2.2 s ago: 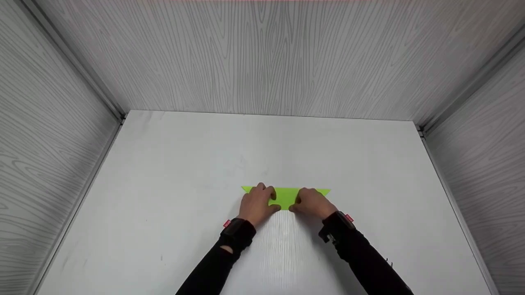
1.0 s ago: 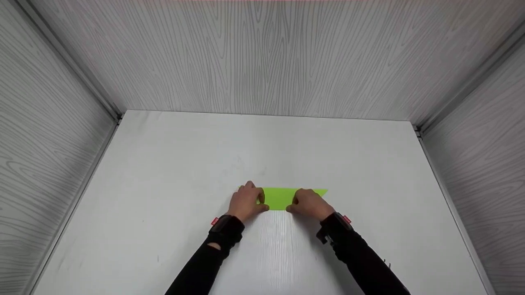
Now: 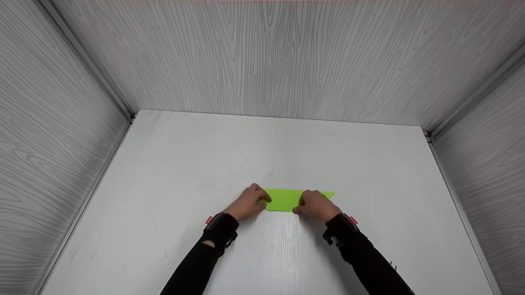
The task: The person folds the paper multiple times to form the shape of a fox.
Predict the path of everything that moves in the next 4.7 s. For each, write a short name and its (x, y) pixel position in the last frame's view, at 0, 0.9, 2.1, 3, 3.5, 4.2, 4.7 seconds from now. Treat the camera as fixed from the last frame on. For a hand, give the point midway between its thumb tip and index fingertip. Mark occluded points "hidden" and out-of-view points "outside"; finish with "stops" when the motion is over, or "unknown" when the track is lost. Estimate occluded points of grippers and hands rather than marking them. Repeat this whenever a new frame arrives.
left hand: (264, 200) (274, 203) stops
right hand: (294, 208) (295, 207) (285, 206) (303, 207) (316, 205) stops

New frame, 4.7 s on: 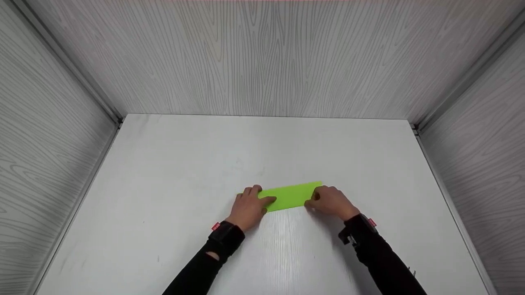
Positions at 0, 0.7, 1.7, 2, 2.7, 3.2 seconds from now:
left hand: (267, 200) (271, 203) (275, 209) stops
right hand: (307, 200) (299, 196) (292, 185) (288, 186) (285, 183) (285, 184)

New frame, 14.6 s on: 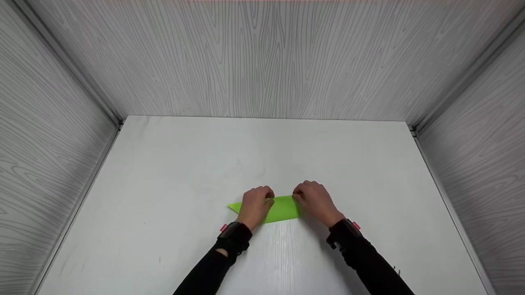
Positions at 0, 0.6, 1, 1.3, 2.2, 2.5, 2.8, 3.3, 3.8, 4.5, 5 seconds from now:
right hand: (290, 193) (295, 188) (298, 187) (304, 186) (304, 189) (305, 190) (305, 192) (304, 191) (308, 188) (313, 187) (308, 189)

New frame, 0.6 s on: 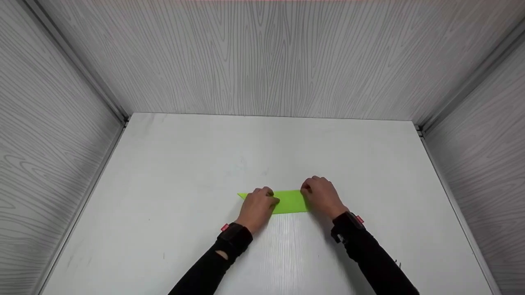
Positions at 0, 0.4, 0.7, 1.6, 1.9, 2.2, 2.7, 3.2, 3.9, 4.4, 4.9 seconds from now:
right hand: (299, 187) (302, 186) (308, 185) (308, 188) (308, 189) (309, 191) (308, 190) (312, 187) (317, 186) (312, 188) (305, 199)

